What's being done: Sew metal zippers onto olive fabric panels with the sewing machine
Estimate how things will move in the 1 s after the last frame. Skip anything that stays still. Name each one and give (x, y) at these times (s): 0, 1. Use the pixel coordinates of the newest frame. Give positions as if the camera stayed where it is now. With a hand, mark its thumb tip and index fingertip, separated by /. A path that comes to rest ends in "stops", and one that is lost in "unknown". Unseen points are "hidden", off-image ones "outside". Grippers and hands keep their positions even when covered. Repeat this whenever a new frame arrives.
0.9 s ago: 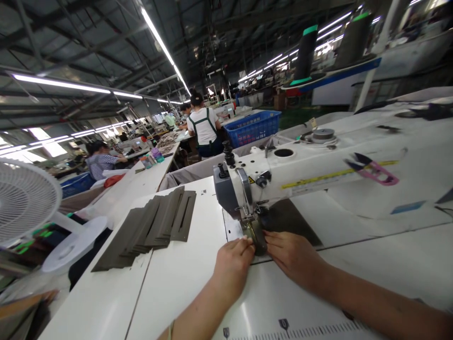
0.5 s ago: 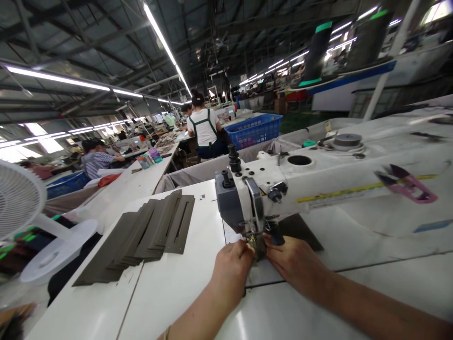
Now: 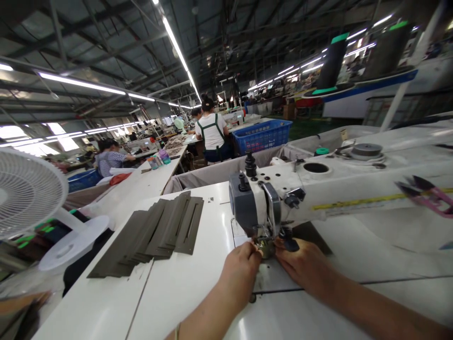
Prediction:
right hand: (279, 250)/(275, 257) (281, 245)/(273, 240)

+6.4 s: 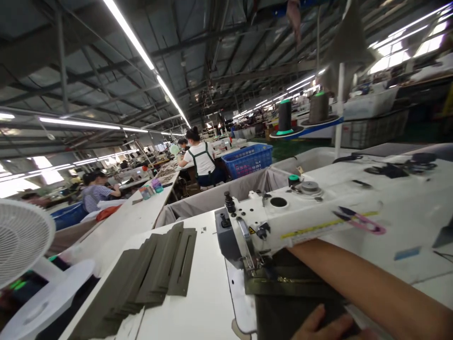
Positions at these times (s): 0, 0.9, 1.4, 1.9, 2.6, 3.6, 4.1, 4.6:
olive fabric panel with metal zipper and slotted trim: hidden (319, 317) (306, 324) (307, 316) (309, 313) (308, 306) (297, 310) outside

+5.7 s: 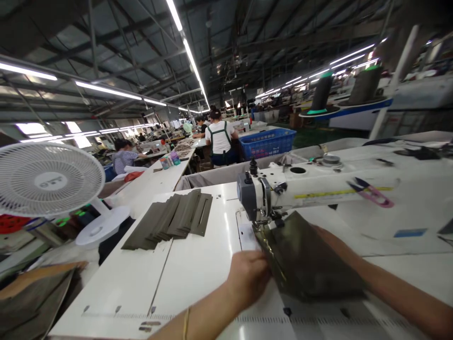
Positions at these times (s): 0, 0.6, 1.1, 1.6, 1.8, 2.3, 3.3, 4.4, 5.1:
olive fabric panel with metal zipper and slotted trim: (301, 260) (301, 271) (302, 276) (305, 273) (304, 270) (300, 273) (299, 267) (293, 242) (293, 239)
left hand: (268, 267)/(271, 276) (260, 256)/(265, 251) (256, 258)/(265, 251) (259, 253)/(264, 251) (255, 248)/(262, 238) (261, 246)/(268, 243) (263, 243)/(267, 241) (262, 238)/(266, 238) (265, 249)/(271, 247)

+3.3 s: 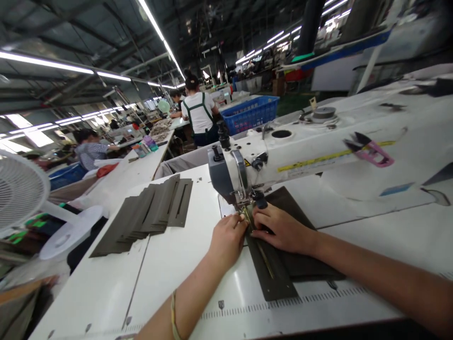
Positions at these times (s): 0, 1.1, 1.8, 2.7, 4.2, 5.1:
olive fabric panel with metal zipper and slotted trim: (285, 247) (278, 221) (277, 217) (276, 216) (273, 207) (271, 202)
left hand: (246, 228)/(250, 224) (244, 222)/(248, 221) (247, 234)/(254, 231) (240, 240)/(248, 229) (245, 238)/(250, 231) (239, 219)/(246, 221)
right hand: (253, 230)/(256, 230) (252, 218)/(241, 214) (251, 212)/(249, 212) (260, 261)/(249, 232) (259, 234)/(246, 225) (255, 216)/(241, 215)

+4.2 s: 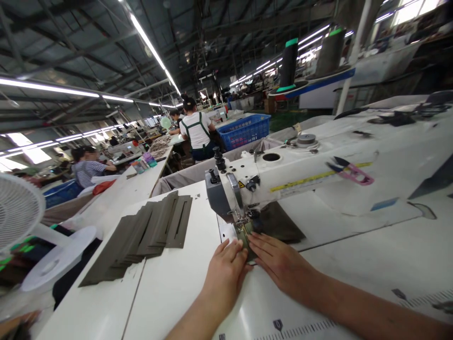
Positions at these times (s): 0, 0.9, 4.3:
olive fabric panel with metal zipper and slotted trim: (273, 226) (270, 220) (291, 255)
left hand: (246, 260)/(251, 252) (240, 239)/(246, 241) (244, 253)/(249, 250)
right hand: (260, 255)/(246, 245) (255, 235)/(241, 234) unknown

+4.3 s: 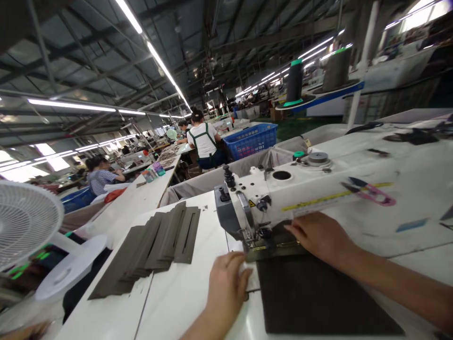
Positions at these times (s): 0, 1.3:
olive fabric panel with metal zipper and slotted trim: (308, 283) (298, 280)
left hand: (256, 277)/(261, 274) (253, 257)/(255, 259)

